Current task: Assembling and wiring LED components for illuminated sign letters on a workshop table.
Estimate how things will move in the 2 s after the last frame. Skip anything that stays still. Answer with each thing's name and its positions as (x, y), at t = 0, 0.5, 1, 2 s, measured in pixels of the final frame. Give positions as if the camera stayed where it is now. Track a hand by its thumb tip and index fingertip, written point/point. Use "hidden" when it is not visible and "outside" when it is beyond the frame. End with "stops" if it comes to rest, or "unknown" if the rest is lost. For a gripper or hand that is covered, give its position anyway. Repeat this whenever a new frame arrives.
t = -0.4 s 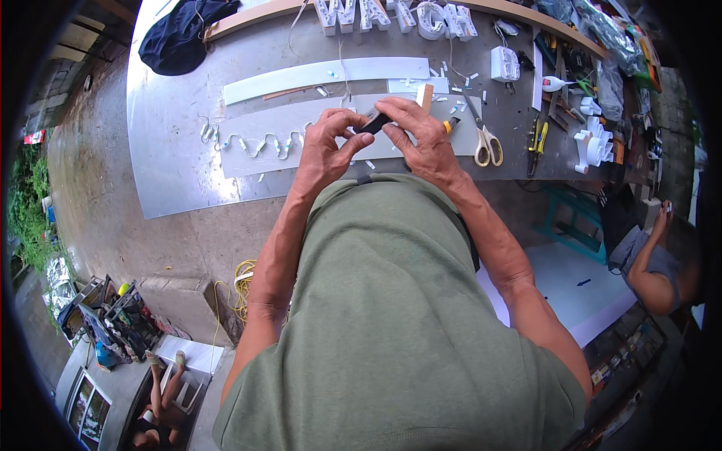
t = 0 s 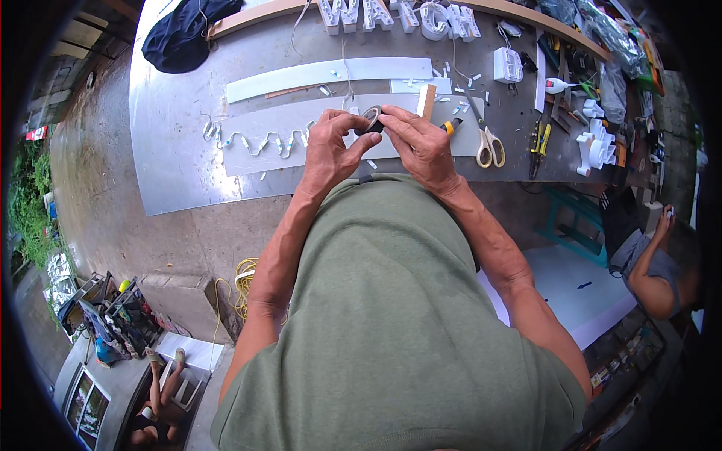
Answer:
black electrical tape roll: (371, 121) (371, 131) (365, 149) (363, 163)
left hand: (377, 138)/(368, 126) (377, 149)/(367, 137) (374, 160)/(362, 154) (380, 168)/(367, 155)
right hand: (387, 132)/(383, 114) (386, 128)/(391, 122) (391, 150)/(394, 144) (406, 151)/(410, 146)

